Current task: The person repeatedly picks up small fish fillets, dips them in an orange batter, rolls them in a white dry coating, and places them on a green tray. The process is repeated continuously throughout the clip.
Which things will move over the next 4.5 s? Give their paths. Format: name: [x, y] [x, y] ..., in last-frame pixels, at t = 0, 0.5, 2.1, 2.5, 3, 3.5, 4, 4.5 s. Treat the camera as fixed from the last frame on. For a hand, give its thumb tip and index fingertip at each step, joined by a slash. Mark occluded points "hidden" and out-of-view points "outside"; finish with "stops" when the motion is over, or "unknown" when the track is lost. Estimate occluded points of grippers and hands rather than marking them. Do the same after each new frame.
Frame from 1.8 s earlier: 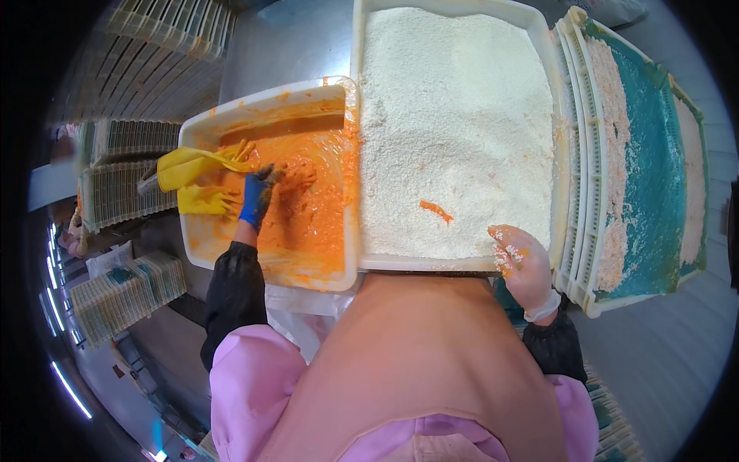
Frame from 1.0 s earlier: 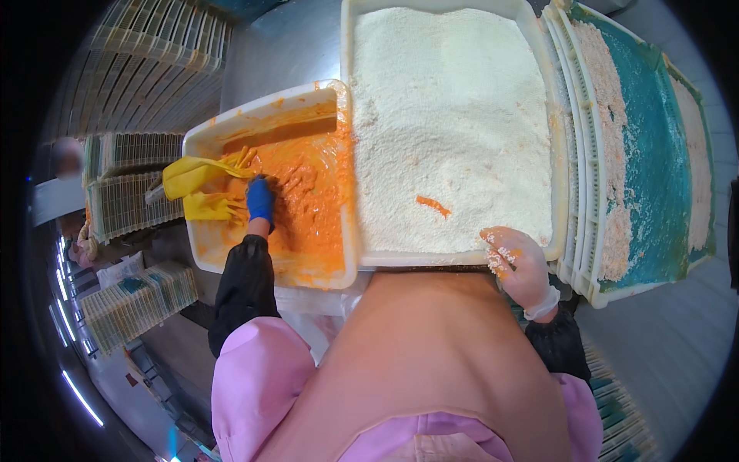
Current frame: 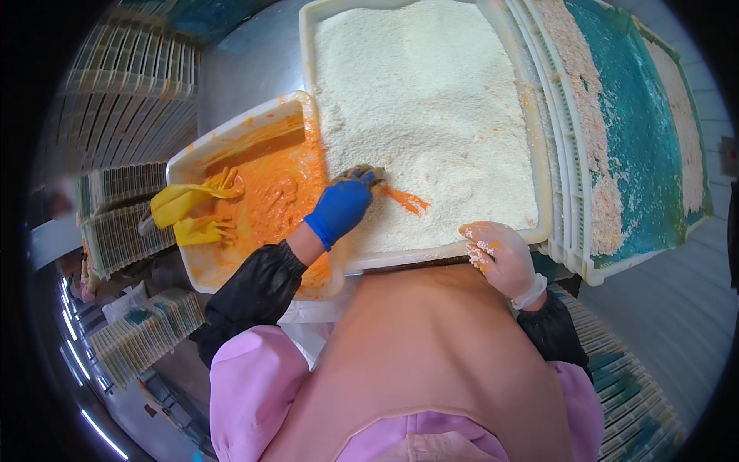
orange battered fish fillet: [416, 201] [388, 186] hidden hidden hidden hidden hidden hidden
orange battered fish fillet: [397, 196] [380, 181] hidden hidden hidden hidden hidden hidden
left hand: [375, 190]/[380, 185] [354, 177]/[358, 170] [282, 225]/[282, 210] [280, 227]/[282, 205] [279, 225]/[282, 205] [276, 231]/[276, 213] [279, 225]/[283, 206] [279, 227]/[280, 208]
right hand: [476, 248]/[470, 233] [389, 193]/[401, 163] [604, 119]/[606, 99] [604, 144]/[607, 105] [601, 121]/[609, 94] [602, 113]/[599, 100] [610, 135]/[616, 104] [604, 127]/[609, 103]

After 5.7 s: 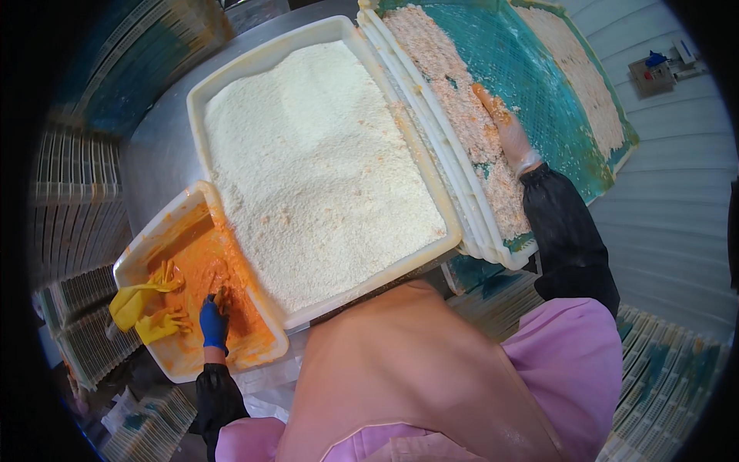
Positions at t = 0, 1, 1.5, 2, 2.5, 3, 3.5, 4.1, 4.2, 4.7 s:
orange battered fish fillet: hidden hidden hidden [265, 217] [320, 243] [320, 243] [320, 243] [350, 237] [355, 236] [387, 229]
orange battered fish fillet: hidden hidden hidden hidden hidden [212, 239] [298, 228] [338, 231] [346, 232] [391, 235]
left hand: [223, 306]/[219, 289] [252, 307]/[245, 297] [227, 274]/[222, 269] [256, 251]/[260, 241] [217, 247]/[207, 241] [219, 241]/[219, 231] [295, 231]/[297, 226] [218, 268]/[216, 259] [222, 291]/[222, 279] [234, 311]/[233, 304]
right hand: [494, 98]/[480, 92] [415, 214]/[400, 161] [357, 263]/[335, 229] [365, 245]/[352, 223] [367, 244]/[355, 229] [368, 244]/[357, 228] [372, 248]/[362, 231] [311, 256]/[296, 234] [308, 258]/[295, 239] [380, 233]/[373, 228]

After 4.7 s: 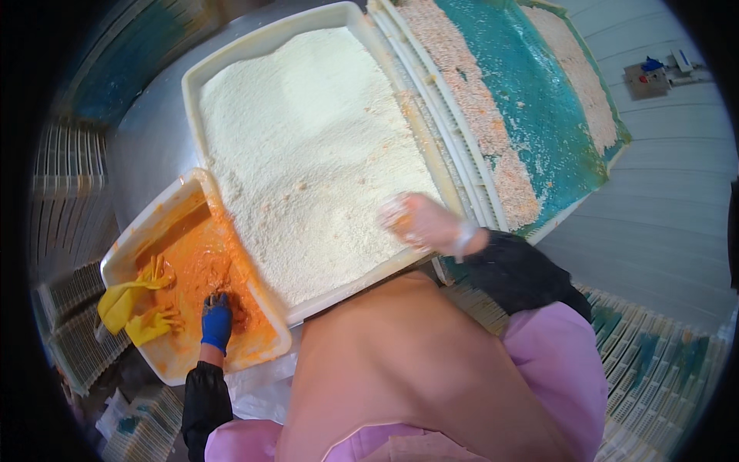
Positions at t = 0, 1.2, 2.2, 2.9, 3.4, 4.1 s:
orange battered fish fillet: hidden hidden hidden [197, 232] [343, 248] hidden
left hand: [227, 307]/[225, 299] [194, 296]/[191, 290] [211, 285]/[209, 279] [186, 256]/[186, 245] [329, 256]/[333, 244] [248, 247]/[246, 239]
right hand: [390, 224]/[382, 219] [503, 196]/[488, 165] [373, 238]/[359, 219] [379, 241]/[364, 223] [401, 232]/[389, 213] [326, 240]/[312, 212]

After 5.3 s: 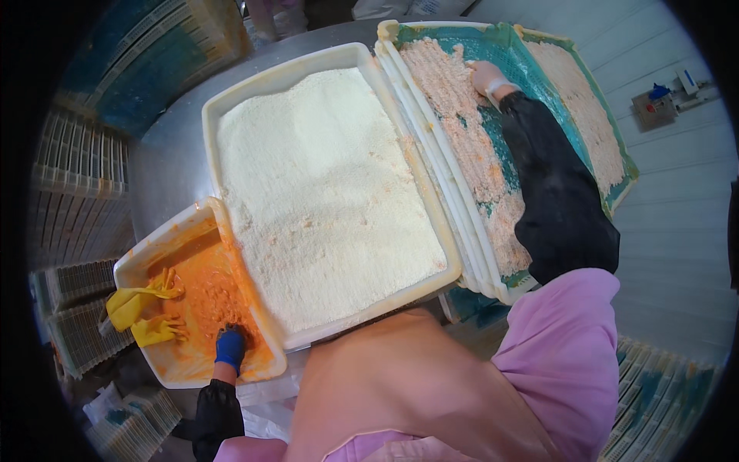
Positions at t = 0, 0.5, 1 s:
left hand: [238, 337]/[236, 332] [233, 343]/[229, 340] [264, 330]/[255, 335]
right hand: [469, 69]/[468, 65] [457, 67]/[454, 58] [483, 88]/[467, 78]

